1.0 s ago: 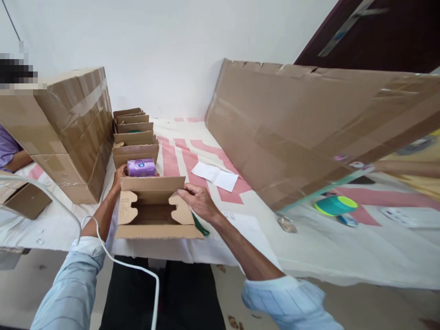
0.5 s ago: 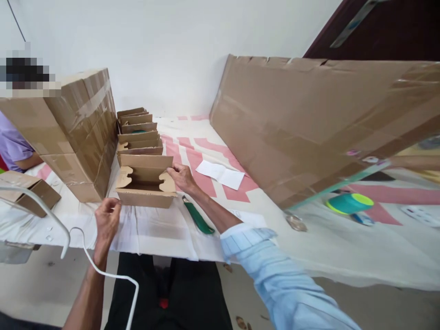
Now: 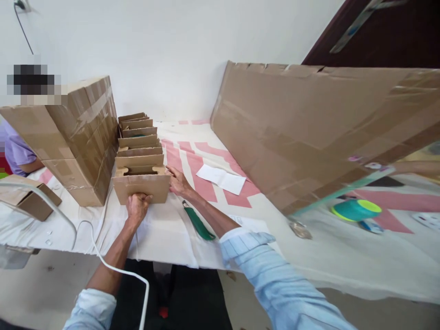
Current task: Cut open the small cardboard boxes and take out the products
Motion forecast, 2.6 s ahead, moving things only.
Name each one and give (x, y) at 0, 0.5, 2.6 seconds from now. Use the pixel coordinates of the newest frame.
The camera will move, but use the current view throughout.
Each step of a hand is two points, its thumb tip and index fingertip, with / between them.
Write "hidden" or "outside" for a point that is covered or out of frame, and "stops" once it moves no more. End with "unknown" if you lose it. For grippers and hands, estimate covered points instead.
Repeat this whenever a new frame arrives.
right hand: (163, 171)/(161, 166) (166, 180)/(161, 174) (155, 136)/(154, 143)

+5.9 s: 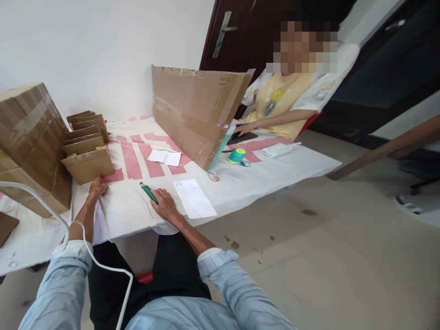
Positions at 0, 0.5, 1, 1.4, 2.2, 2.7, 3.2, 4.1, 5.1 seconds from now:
right hand: (153, 201)/(149, 193) (152, 202)/(149, 192) (155, 204)/(151, 194) (155, 202)/(152, 193) (155, 202)/(153, 194) (155, 203)/(154, 194) (155, 203)/(152, 194) (173, 207)/(172, 199) (155, 207)/(153, 200)

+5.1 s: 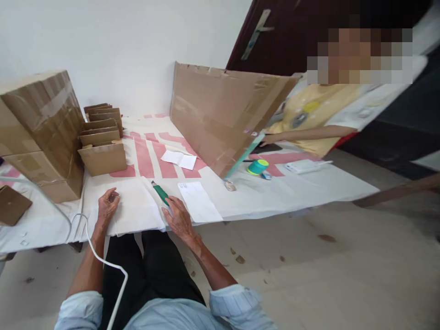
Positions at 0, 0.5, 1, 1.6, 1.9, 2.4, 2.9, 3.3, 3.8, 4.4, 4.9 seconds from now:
small metal clip: (25, 242) hidden hidden hidden hidden hidden hidden hidden hidden hidden (65, 248)
left hand: (117, 197)/(116, 190) (108, 212)/(108, 203) (23, 224)/(9, 216) (81, 239)/(79, 232) (75, 247)/(74, 239) (71, 250)/(71, 245) (67, 258)/(68, 253) (20, 260)/(17, 256) (29, 255)/(29, 253) (13, 254)/(16, 255) (63, 243)/(67, 245)
right hand: (163, 206)/(161, 198) (160, 211)/(158, 205) (159, 212)/(158, 206) (160, 211)/(159, 205) (161, 211)/(160, 205) (161, 212)/(160, 206) (161, 214)/(161, 209) (162, 214)/(162, 209) (162, 216)/(163, 210) (163, 215)/(162, 210) (96, 245)/(99, 237)

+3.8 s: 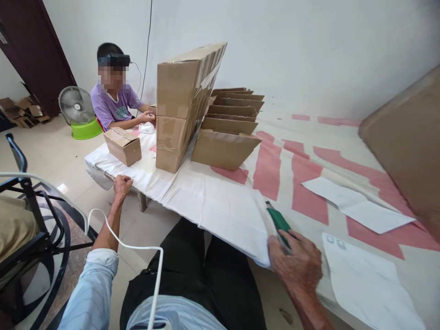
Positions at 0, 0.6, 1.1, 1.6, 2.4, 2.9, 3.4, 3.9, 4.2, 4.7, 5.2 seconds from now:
small metal clip: hidden hidden (168, 192) (200, 207) (210, 210) (232, 224) (233, 225) (299, 240) (416, 276) (394, 237) (382, 235)
left hand: (131, 181)/(130, 180) (127, 174)/(128, 176) (168, 188)/(165, 192) (197, 201)/(192, 204) (180, 191)/(176, 196) (132, 174)/(131, 174) (131, 177)/(131, 176) (170, 173)/(165, 172) (232, 198)/(222, 195) (276, 220)/(269, 221) (274, 220)/(272, 223)
right hand: (272, 237)/(274, 232) (275, 237)/(275, 231) (196, 208)/(198, 204) (199, 206)/(195, 207) (209, 209)/(206, 212) (233, 224)/(230, 226) (236, 226)/(231, 228) (293, 238)/(283, 243) (408, 278)/(395, 282) (386, 239)/(384, 246) (381, 239)/(381, 247)

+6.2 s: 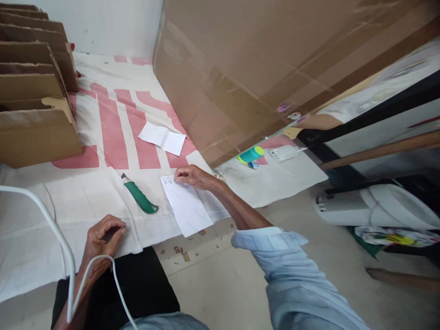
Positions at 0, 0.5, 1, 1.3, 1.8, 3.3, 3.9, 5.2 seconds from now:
left hand: (123, 227)/(125, 230) (123, 227)/(125, 230) (123, 227)/(124, 230) (124, 227)/(125, 230) (124, 227)/(125, 230) (144, 231)/(131, 219) (121, 220)/(113, 214) (121, 220)/(115, 216)
right hand: (174, 181)/(180, 182) (175, 182)/(178, 183) (173, 181)/(176, 182) (173, 181)/(177, 178) (173, 181)/(174, 183) (138, 231)/(139, 232) (224, 165)/(226, 172) (207, 175)/(203, 172)

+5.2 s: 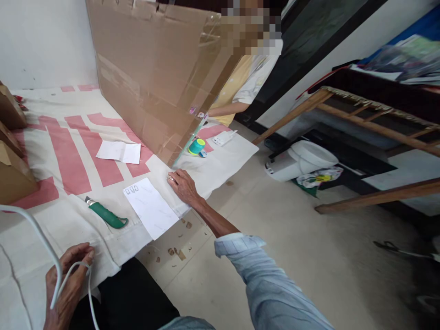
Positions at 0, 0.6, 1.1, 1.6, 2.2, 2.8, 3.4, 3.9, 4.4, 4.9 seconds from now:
right hand: (168, 179)/(166, 177) (169, 183)/(169, 174) (171, 181)/(167, 176) (169, 184)/(166, 177) (169, 183)/(168, 180) (167, 185)/(167, 179) (167, 185)/(169, 179) (180, 181)/(174, 175) (170, 188)/(167, 183) (169, 187)/(166, 181)

